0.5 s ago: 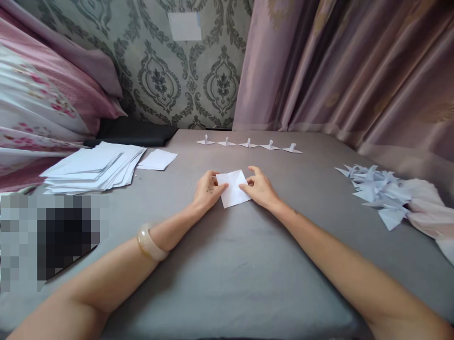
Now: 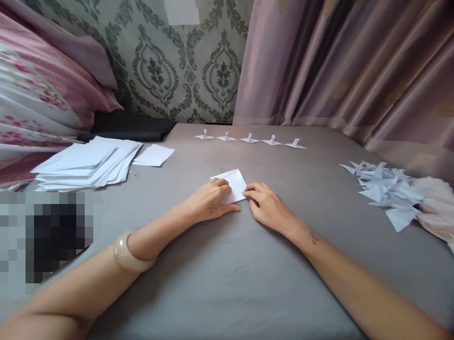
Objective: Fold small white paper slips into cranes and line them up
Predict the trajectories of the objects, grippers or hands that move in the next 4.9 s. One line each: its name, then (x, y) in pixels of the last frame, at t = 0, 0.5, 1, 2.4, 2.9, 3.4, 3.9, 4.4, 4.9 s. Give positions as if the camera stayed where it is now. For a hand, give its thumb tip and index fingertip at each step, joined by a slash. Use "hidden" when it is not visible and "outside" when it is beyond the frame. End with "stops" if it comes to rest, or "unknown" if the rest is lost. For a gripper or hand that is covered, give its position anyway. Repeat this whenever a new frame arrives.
left hand: (236, 201)/(233, 197) (235, 195)/(232, 201) (235, 189)/(232, 191) (234, 195)/(230, 188) (228, 191)/(229, 195) (228, 189)/(231, 190) (234, 185)/(235, 170) (234, 193)/(239, 197) (237, 202)/(243, 198)
right hand: (251, 198)/(239, 197) (249, 197)/(244, 198) (249, 192)/(248, 196) (248, 198)/(236, 198) (250, 199)/(236, 196) (250, 201)/(237, 197) (249, 201)/(236, 196) (255, 201)/(239, 197) (266, 198)/(250, 197)

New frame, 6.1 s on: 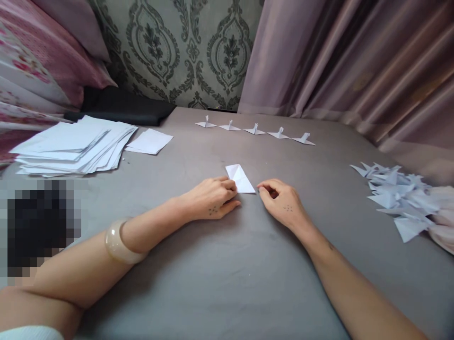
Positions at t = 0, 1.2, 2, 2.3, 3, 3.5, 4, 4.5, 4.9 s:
left hand: (239, 203)/(235, 202) (241, 190)/(234, 194) (236, 190)/(237, 184) (226, 184)/(232, 185) (238, 193)/(243, 194) (243, 200)/(247, 198) (246, 203)/(254, 196) (249, 206)/(255, 194) (244, 206)/(241, 201)
right hand: (262, 190)/(256, 191) (255, 193)/(252, 196) (258, 197)/(244, 197) (258, 200)/(243, 196) (262, 202)/(244, 200) (273, 195)/(263, 195) (273, 194)/(264, 193) stops

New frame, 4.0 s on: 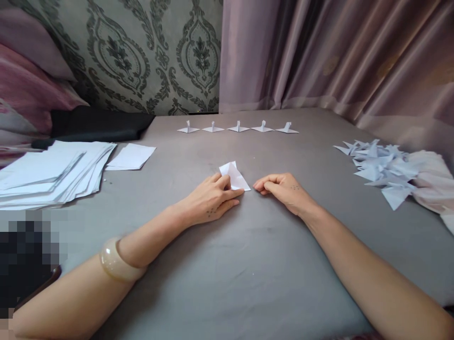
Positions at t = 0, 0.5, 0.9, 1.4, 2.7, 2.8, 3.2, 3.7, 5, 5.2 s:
folded white paper slip: (234, 177) (234, 177) (235, 180) (232, 180) (227, 183) (227, 183) (232, 184) (227, 184) stops
left hand: (239, 202)/(246, 193) (242, 204)/(247, 191) (237, 205)/(234, 200) (229, 204)/(234, 201) (229, 196)/(226, 198) (231, 195)/(226, 198) (231, 195)/(228, 195) (228, 197)/(223, 195) (218, 191)/(221, 191) (224, 187)/(227, 179)
right hand: (264, 187)/(256, 189) (264, 187)/(255, 187) (263, 185)/(254, 186) (243, 187)/(244, 181) (243, 195)/(243, 199) (242, 195)/(244, 199) (250, 195)/(248, 191) (247, 202)/(230, 202) stops

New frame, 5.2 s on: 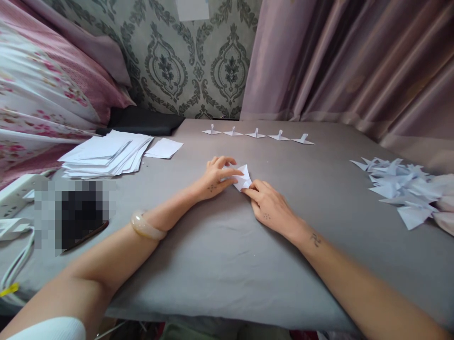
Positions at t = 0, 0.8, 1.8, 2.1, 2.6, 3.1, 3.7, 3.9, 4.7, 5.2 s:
left hand: (238, 180)/(242, 175) (239, 192)/(244, 195) (238, 193)/(243, 197) (243, 200)/(251, 195) (249, 201)/(255, 194) (240, 185)/(238, 181) (243, 191)/(238, 193) (242, 186)/(238, 191) (245, 184)/(241, 185) (231, 179)/(240, 179)
right hand: (255, 197)/(241, 193) (260, 197)/(247, 199) (260, 194)/(253, 197) (268, 194)/(258, 197) (265, 188)/(259, 186) (254, 183)/(252, 183) (257, 191)/(255, 193) (255, 190)/(255, 192) (260, 190)/(249, 191) (258, 193)/(244, 189)

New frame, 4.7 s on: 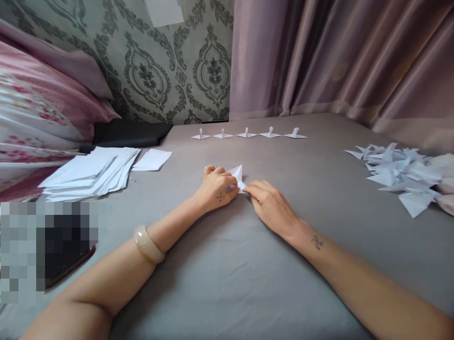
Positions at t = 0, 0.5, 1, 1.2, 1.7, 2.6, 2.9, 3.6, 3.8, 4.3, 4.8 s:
left hand: (238, 189)/(235, 190) (223, 186)/(232, 184) (232, 188)/(235, 189) (233, 193)/(239, 193) (237, 201)/(238, 199) (230, 195)/(237, 199) (230, 196)/(237, 199) (235, 201)/(243, 197) (240, 203)/(248, 195) (232, 189)/(233, 189) (228, 183)/(234, 180)
right hand: (254, 194)/(243, 196) (253, 197)/(238, 195) (253, 199)/(237, 197) (253, 201)/(239, 200) (265, 199)/(254, 203) (252, 191)/(247, 191) (250, 191)/(243, 191) (268, 190)/(258, 190) (273, 187)/(263, 186) (250, 191)/(248, 193) (248, 189)/(247, 193)

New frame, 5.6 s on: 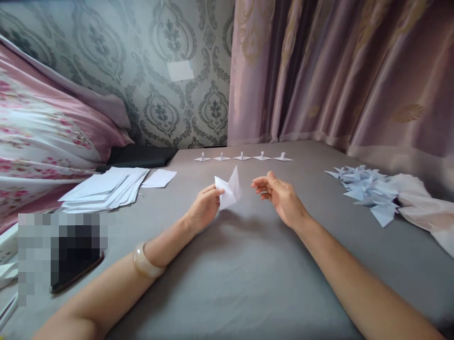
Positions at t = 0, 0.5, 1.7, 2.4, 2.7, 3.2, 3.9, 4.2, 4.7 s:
folded white paper slip: (228, 190) (234, 195) (240, 191) (236, 192) (238, 190) (239, 191) (238, 193) (238, 196) (239, 201)
left hand: (225, 190)/(229, 191) (230, 193)/(234, 189) (231, 193)/(229, 185) (228, 191)/(227, 188) (231, 194)/(230, 188) (232, 196)/(233, 191) (233, 195)/(233, 195) (234, 197)/(234, 197) (237, 200)/(237, 200)
right hand: (264, 176)/(253, 185) (243, 196)/(248, 191) (246, 193)/(247, 191) (245, 195)/(247, 187) (246, 194)/(245, 188) (247, 193)/(246, 189) (245, 193)/(245, 191) (244, 194)/(243, 195) (244, 198)/(239, 197)

